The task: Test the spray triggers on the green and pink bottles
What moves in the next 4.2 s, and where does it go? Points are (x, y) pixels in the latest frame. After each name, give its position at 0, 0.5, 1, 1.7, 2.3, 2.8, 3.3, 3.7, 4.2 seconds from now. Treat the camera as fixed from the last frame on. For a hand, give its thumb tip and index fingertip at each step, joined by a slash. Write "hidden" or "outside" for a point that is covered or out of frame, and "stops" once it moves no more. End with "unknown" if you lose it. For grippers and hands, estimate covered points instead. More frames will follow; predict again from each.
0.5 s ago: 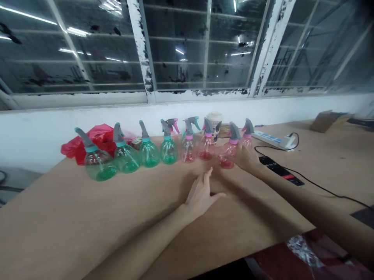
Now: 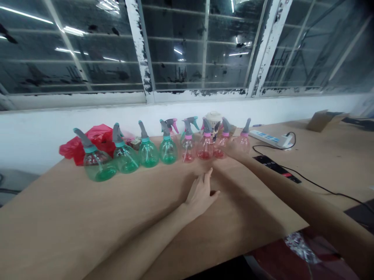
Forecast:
pink spray bottle: (242, 142) (241, 144) (245, 146) (226, 174) (221, 165) (210, 156) stops
left hand: (217, 193)/(211, 170) (214, 190)/(212, 170) (215, 191)/(212, 171) (230, 199)/(218, 166) (225, 195)/(214, 167) (213, 185)/(203, 163) stops
right hand: (218, 139)/(220, 135) (239, 139)/(250, 135) (237, 141)/(241, 143) (219, 181)/(213, 166) (208, 162)/(204, 153) (198, 153)/(197, 153) (198, 154)/(198, 155) stops

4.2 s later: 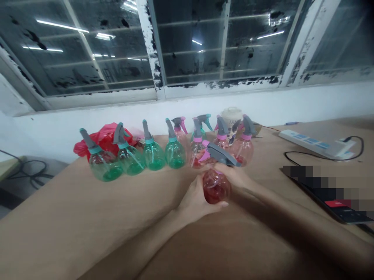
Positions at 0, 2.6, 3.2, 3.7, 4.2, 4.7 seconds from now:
left hand: (226, 206)/(214, 172) (230, 209)/(219, 174) stops

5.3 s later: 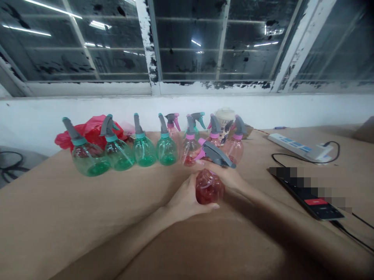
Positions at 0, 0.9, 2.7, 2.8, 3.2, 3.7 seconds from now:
pink spray bottle: (210, 180) (210, 180) (212, 182) (212, 181) (213, 180) (221, 182)
left hand: (218, 208)/(209, 174) (218, 207)/(211, 174) (220, 210)/(213, 174) (220, 209)/(213, 174) (219, 210)/(212, 173) (222, 220)/(212, 173)
right hand: (200, 162)/(199, 158) (198, 162)/(199, 163) (199, 162)/(201, 165) (200, 161)/(198, 162) (207, 158)/(206, 152) (210, 206)/(219, 175)

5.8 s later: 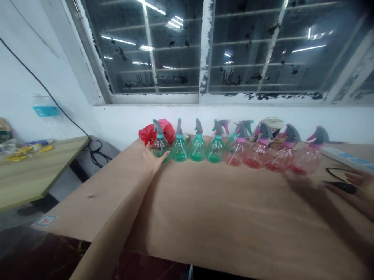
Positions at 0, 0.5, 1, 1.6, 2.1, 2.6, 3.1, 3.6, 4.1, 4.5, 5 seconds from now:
green spray bottle: (160, 143) hidden hidden (278, 178) (269, 172) (269, 172) (270, 173) (276, 176) stops

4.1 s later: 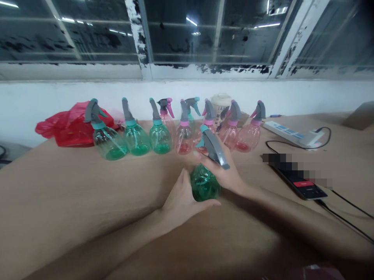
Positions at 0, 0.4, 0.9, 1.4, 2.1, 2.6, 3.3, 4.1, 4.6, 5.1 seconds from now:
right hand: (195, 155)/(200, 145) (194, 156)/(200, 147) (197, 156)/(204, 154) (195, 156)/(198, 147) (192, 158)/(195, 155) (194, 155)/(194, 148) (192, 159)/(193, 147) (196, 155)/(193, 144) (197, 156)/(196, 145) (196, 155)/(201, 156)

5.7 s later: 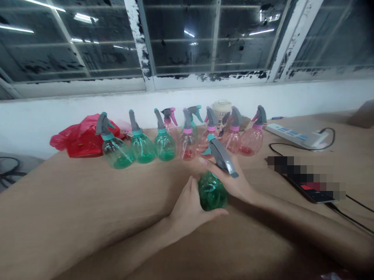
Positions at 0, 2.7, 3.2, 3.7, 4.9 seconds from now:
green spray bottle: (213, 184) hidden hidden (75, 156) (75, 156)
green spray bottle: (116, 147) (86, 164) (59, 208) (182, 210) (184, 191)
right hand: (202, 161)/(202, 153) (89, 149)/(115, 142) (92, 181)/(115, 168) (184, 192)/(191, 181) (183, 167)/(188, 160)

